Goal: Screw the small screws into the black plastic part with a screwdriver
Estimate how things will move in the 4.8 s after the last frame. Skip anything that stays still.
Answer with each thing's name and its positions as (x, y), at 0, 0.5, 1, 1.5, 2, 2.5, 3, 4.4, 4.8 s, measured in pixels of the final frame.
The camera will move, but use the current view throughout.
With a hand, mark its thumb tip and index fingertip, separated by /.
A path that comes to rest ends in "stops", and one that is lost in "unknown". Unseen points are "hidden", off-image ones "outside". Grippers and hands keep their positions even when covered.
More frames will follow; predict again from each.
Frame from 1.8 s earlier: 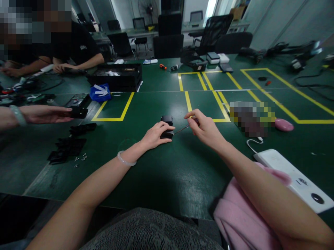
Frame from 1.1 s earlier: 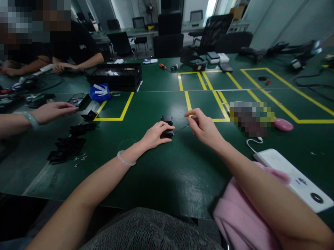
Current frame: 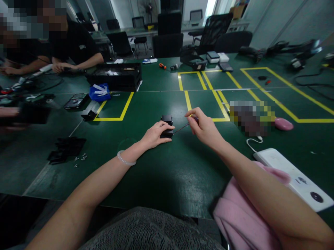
right hand: (187, 118)/(187, 118) (185, 119)/(190, 122) (187, 118)/(187, 119) (187, 118)/(189, 122) (186, 118)/(192, 123) (186, 118)/(187, 121) stops

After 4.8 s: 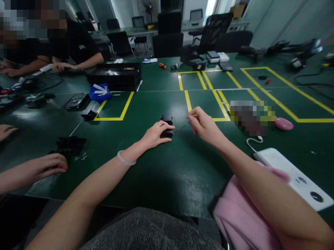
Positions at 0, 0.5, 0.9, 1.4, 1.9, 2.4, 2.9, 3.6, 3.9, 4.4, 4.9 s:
small screwdriver with yellow cap: (188, 124) (188, 124) (188, 125) (188, 125) (188, 124) (188, 125) (187, 125) (187, 125) (187, 125) (187, 126) (179, 124)
right hand: (188, 117)/(189, 119) (188, 117)/(190, 120) (187, 117)/(189, 122) (188, 116)/(190, 121) (188, 118)/(189, 119) (186, 118)/(191, 122) (187, 119)/(186, 118) (187, 120)/(184, 118) (186, 120)/(183, 120) (186, 120)/(183, 116) (176, 117)/(175, 117)

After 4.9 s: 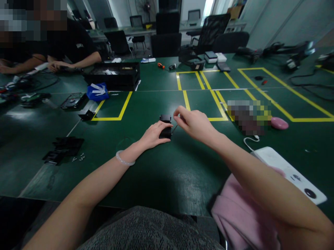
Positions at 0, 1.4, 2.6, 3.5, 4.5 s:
left hand: (170, 139)/(172, 127) (169, 135)/(169, 132) (169, 136)/(168, 132) (171, 132)/(170, 130) (170, 132)/(169, 131)

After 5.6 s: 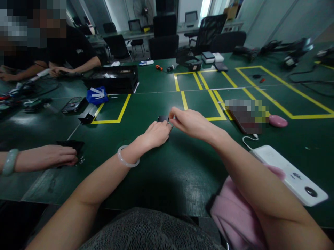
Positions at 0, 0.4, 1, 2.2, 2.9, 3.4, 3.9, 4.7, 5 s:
small screwdriver with yellow cap: (173, 126) (173, 126) (185, 114) (181, 111) (177, 117) (175, 119) stops
left hand: (168, 134)/(168, 131) (169, 133)/(168, 131) (173, 137)/(171, 135) (163, 139)/(165, 127) (161, 137)/(164, 128) stops
right hand: (171, 120)/(170, 119) (170, 119)/(171, 119) (183, 103)/(178, 103) (178, 105)/(179, 107) (175, 109)/(175, 112) (175, 112)/(176, 114) (174, 113)/(177, 116) (173, 115)/(174, 118) (174, 114)/(172, 114)

